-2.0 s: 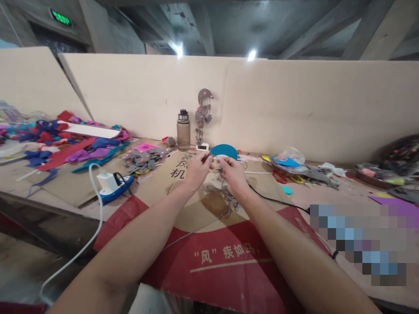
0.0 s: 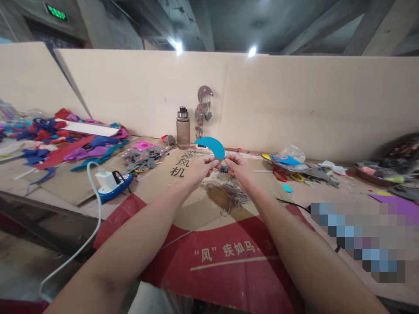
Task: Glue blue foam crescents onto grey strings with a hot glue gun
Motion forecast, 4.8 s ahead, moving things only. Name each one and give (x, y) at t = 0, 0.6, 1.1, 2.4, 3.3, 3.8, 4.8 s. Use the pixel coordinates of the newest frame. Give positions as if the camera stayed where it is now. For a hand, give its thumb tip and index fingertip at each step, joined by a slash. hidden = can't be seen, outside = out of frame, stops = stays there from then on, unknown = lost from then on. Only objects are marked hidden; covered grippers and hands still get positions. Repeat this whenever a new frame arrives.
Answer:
blue foam crescent: (213, 144) (207, 141) (204, 137) (199, 138) (190, 136) (207, 136) (213, 137)
dark blue hot glue gun: (224, 169) (224, 169) hidden (222, 154) (224, 154) (231, 168) (223, 169)
grey string: (223, 177) (219, 181) (214, 185) (216, 176) (214, 174) (215, 177) (220, 175)
left hand: (220, 162)/(219, 168) (213, 156)/(212, 159) (210, 154)/(209, 158) (204, 155)/(205, 158) (198, 149)/(201, 153) (212, 155)/(212, 159) (217, 157)/(216, 163)
right hand: (224, 160)/(225, 161) (219, 168)/(221, 174) unknown

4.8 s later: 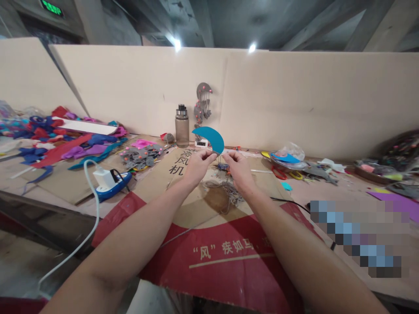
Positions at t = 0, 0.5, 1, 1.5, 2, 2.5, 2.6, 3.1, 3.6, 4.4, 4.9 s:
blue foam crescent: (212, 135) (220, 144) (233, 150) (232, 149) (220, 136) (216, 139) (218, 139) (211, 139) stops
dark blue hot glue gun: (223, 167) (223, 167) (223, 167) (223, 167) (227, 168) (231, 168) (230, 169) (249, 143) (240, 145) (224, 149) (225, 149)
grey string: (219, 173) (220, 181) (220, 179) (218, 177) (215, 178) (214, 180) (213, 180) (212, 178) (215, 175) stops
left hand: (216, 155)/(215, 161) (222, 161)/(218, 166) (224, 160)/(224, 162) (219, 159)/(220, 161) (208, 149)/(208, 151) (204, 147)/(207, 152) (205, 148)/(208, 152) (201, 147)/(203, 151) stops
right hand: (223, 154)/(225, 160) (223, 158)/(221, 157) (226, 159)/(229, 158) (220, 159)/(224, 158) (215, 167)/(218, 171) (232, 171)/(239, 173) (233, 176)/(238, 173) (244, 154)/(245, 154) unknown

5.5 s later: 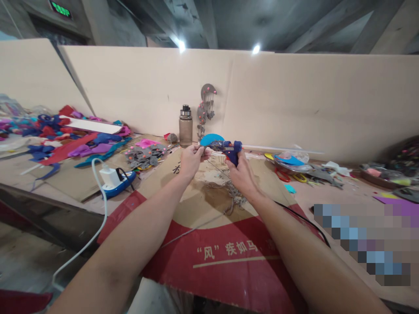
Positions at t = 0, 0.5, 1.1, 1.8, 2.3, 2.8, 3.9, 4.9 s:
blue foam crescent: (211, 138) (213, 137) (226, 144) (231, 146) (235, 146) (235, 157) (216, 139) (229, 145)
dark blue hot glue gun: (230, 150) (235, 159) (225, 167) (225, 167) (225, 167) (225, 167) (225, 167) hidden
grey string: (219, 176) (218, 177) (218, 172) (225, 175) (225, 177) (226, 181) (224, 176) (222, 180)
left hand: (205, 147)/(207, 150) (202, 146)/(205, 149) (213, 152)/(215, 153) (219, 154)/(220, 156) (222, 154)/(222, 157) (225, 164)/(226, 167) (217, 157)/(220, 160) (222, 167)/(225, 170)
right hand: (227, 160)/(231, 144) (231, 166)/(233, 163) (229, 163)/(229, 163) (224, 154)/(224, 156) (225, 154)/(226, 156) (228, 163)/(226, 156) (224, 162)/(227, 165) (226, 161)/(225, 163)

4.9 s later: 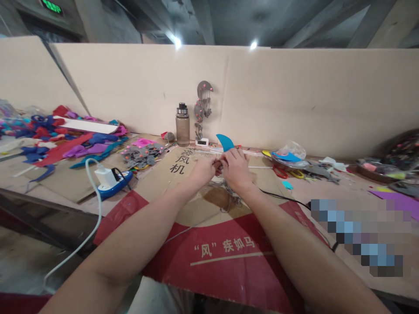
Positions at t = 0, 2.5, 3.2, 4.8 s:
blue foam crescent: (226, 142) (197, 130) (199, 131) (215, 135)
dark blue hot glue gun: hidden hidden (228, 145) (231, 163)
left hand: (219, 165)/(222, 168) (203, 147)/(206, 152) (205, 148)/(207, 152) (217, 154)/(218, 157)

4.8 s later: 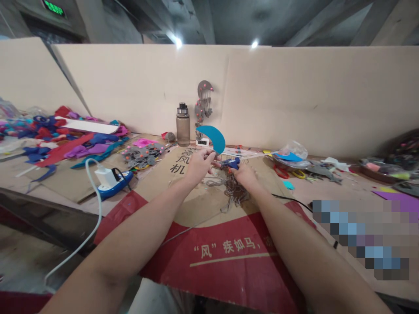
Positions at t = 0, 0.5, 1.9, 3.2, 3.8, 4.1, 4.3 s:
blue foam crescent: (215, 134) (215, 134) (219, 141) (226, 138) (223, 138) (217, 136) (211, 134)
dark blue hot glue gun: (232, 163) hidden (222, 167) hidden hidden (243, 152) (251, 144)
grey string: (220, 175) (218, 173) (222, 177) (216, 177) (213, 178) stops
left hand: (217, 154)/(218, 157) (212, 151)/(214, 152) (223, 158)/(218, 162) (213, 150)/(212, 153) (210, 147)/(212, 152) (205, 145)/(206, 150) (200, 144)/(202, 148)
right hand: (230, 167)/(235, 169) (214, 158)/(220, 152) (222, 158)/(222, 152) (218, 163)/(221, 166) unknown

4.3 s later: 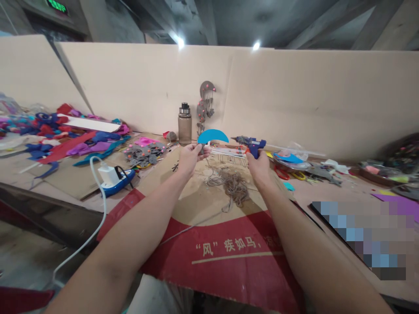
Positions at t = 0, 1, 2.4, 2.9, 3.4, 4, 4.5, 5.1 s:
blue foam crescent: (213, 134) (215, 137) (208, 132) (230, 143) (226, 140) (229, 143) (234, 145) (240, 150)
dark blue hot glue gun: (253, 145) (230, 147) hidden (232, 164) (223, 165) (223, 165) (223, 165) hidden
grey string: (213, 176) (215, 174) (212, 173) (217, 176) (215, 174) (219, 174) (220, 175) (222, 177)
left hand: (202, 144)/(204, 148) (206, 148)/(206, 150) (199, 144)/(199, 147) (217, 153)/(217, 155) (212, 152)/(213, 152) (214, 152)/(216, 153) (219, 153)/(220, 154) (220, 159)/(223, 159)
right hand: (248, 153)/(250, 151) (225, 157)/(230, 139) unknown

